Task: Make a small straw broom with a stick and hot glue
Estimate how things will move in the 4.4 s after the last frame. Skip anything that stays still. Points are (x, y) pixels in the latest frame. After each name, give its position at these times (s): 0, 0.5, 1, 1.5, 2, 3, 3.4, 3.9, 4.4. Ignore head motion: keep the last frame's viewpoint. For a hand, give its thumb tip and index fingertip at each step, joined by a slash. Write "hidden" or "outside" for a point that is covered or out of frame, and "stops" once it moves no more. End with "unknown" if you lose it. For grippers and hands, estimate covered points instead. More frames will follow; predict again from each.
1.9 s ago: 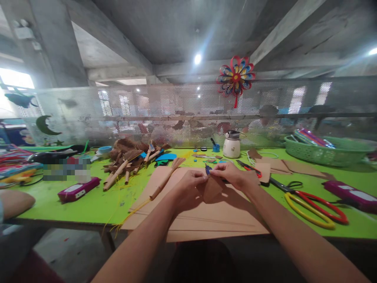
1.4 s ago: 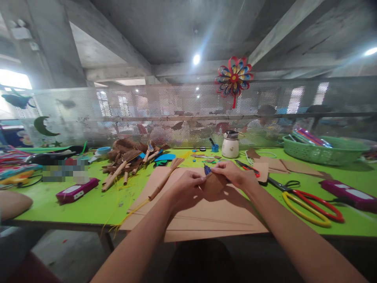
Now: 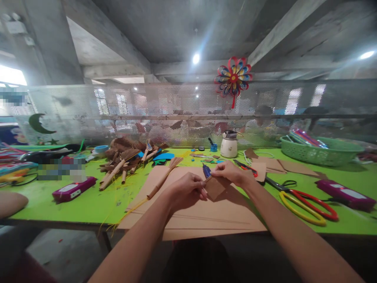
small brown paper piece: (214, 187) (211, 190) (210, 190) (212, 189) (210, 189) (212, 178) (205, 173) (202, 172) (209, 180)
right hand: (210, 174)/(215, 177) (208, 176)/(212, 178) (208, 176)/(211, 179) (209, 175)/(216, 180) (207, 177)/(217, 182) (218, 159)/(217, 166) (213, 175)/(209, 176) (210, 176)/(210, 180) (210, 176)/(206, 171)

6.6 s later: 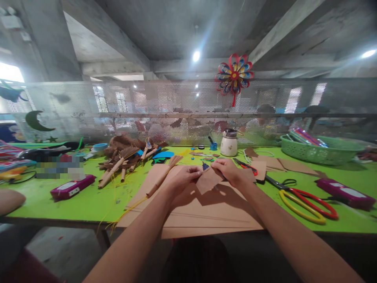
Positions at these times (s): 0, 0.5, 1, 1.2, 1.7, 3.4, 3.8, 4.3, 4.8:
small brown paper piece: (209, 180) (211, 177) (204, 185) (209, 195) (207, 193) (200, 208) stops
left hand: (206, 174)/(202, 179) (204, 173)/(205, 174) (200, 166)/(205, 174) (207, 178)/(206, 182) (204, 181)/(202, 184) (193, 198)/(194, 201) (192, 198)/(194, 201) (190, 200)/(188, 206) (190, 205)/(188, 207)
right hand: (211, 163)/(219, 171) (213, 164)/(207, 162) (209, 176)/(211, 178) (206, 181)/(208, 184) (212, 184)/(210, 186) (206, 199)/(207, 203) (209, 198)/(207, 202) (210, 201)/(211, 205) (206, 206)/(209, 206)

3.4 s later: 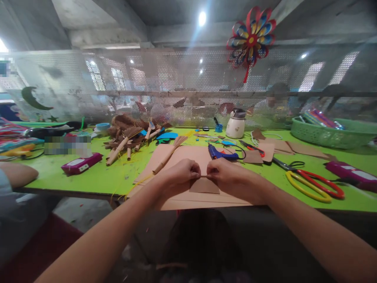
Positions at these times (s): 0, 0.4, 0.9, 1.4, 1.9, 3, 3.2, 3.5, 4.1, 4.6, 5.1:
left hand: (198, 176)/(199, 178) (196, 175)/(198, 178) (194, 177)/(193, 182) (194, 182)/(192, 184) (201, 169)/(198, 177) (203, 178)/(198, 186) (204, 178)/(194, 188) (203, 181)/(199, 188) (203, 180)/(200, 190) (204, 178)/(202, 188) (202, 177)/(200, 187)

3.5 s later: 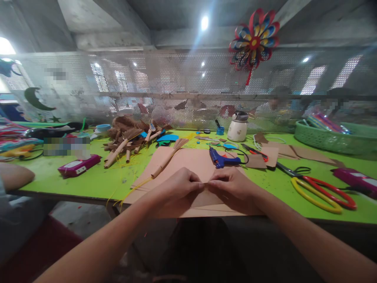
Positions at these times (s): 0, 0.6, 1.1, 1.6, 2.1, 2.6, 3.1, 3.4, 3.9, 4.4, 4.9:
small brown paper piece: (205, 194) (208, 195) (209, 192) (210, 190) (208, 191) (208, 190) (210, 187) (210, 188) (211, 185) stops
left hand: (204, 187)/(199, 195) (204, 186)/(200, 196) (205, 184)/(203, 194) (203, 183)/(201, 193) (200, 184)/(198, 191) (201, 184)/(199, 190) (208, 180)/(205, 186) (209, 180)/(204, 187) (208, 177)/(201, 184) (204, 177)/(198, 183) (200, 180)/(199, 182)
right hand: (211, 184)/(210, 190) (210, 185)/(211, 189) (211, 183)/(213, 187) (213, 180)/(215, 184) (212, 179)/(216, 181) (211, 179)/(214, 182) (213, 176)/(214, 180) (213, 176)/(216, 179) (214, 171)/(217, 177) (217, 168)/(222, 176) (220, 175)/(213, 167)

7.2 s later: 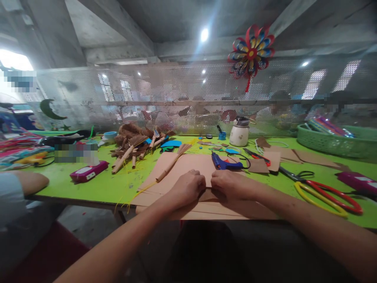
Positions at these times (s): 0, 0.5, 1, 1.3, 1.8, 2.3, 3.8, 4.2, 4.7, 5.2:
small brown paper piece: (209, 194) (211, 195) (211, 195) (212, 192) (211, 198) (213, 200) (211, 197) (219, 193) (215, 195) (211, 197)
left hand: (203, 186)/(203, 190) (205, 192)/(203, 194) (201, 190)/(204, 194) (212, 178)/(205, 188) (212, 189)/(203, 197) (212, 190)/(207, 200) (202, 192)/(202, 192) (206, 190)/(206, 189) (208, 176)/(210, 180) (209, 190)/(208, 193)
right hand: (216, 188)/(220, 192) (219, 191)/(220, 193) (223, 193)/(221, 195) (223, 189)/(223, 194) (221, 191)/(223, 195) (217, 189)/(219, 195) (220, 190)/(222, 195) (225, 179)/(216, 176) (220, 189)/(219, 191) (213, 191)/(214, 194)

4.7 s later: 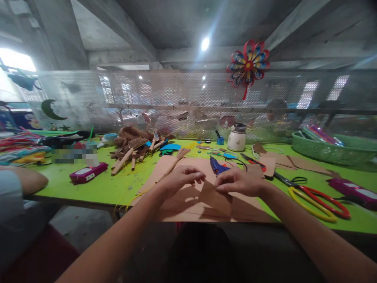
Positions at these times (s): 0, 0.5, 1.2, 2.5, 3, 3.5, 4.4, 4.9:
small brown paper piece: (213, 197) (209, 200) (209, 201) (208, 199) (207, 199) (205, 196) (211, 199) (212, 207)
left hand: (207, 179)/(208, 183) (207, 193)/(206, 195) (205, 192)/(208, 197) (200, 191)/(200, 196) (196, 193)/(195, 198) unknown
right hand: (218, 191)/(217, 194) (211, 194)/(212, 197) (213, 195)/(210, 200) (216, 194)/(216, 198) (219, 196)/(219, 199) (219, 197)/(218, 200) (215, 189)/(214, 190) (214, 197)/(221, 207)

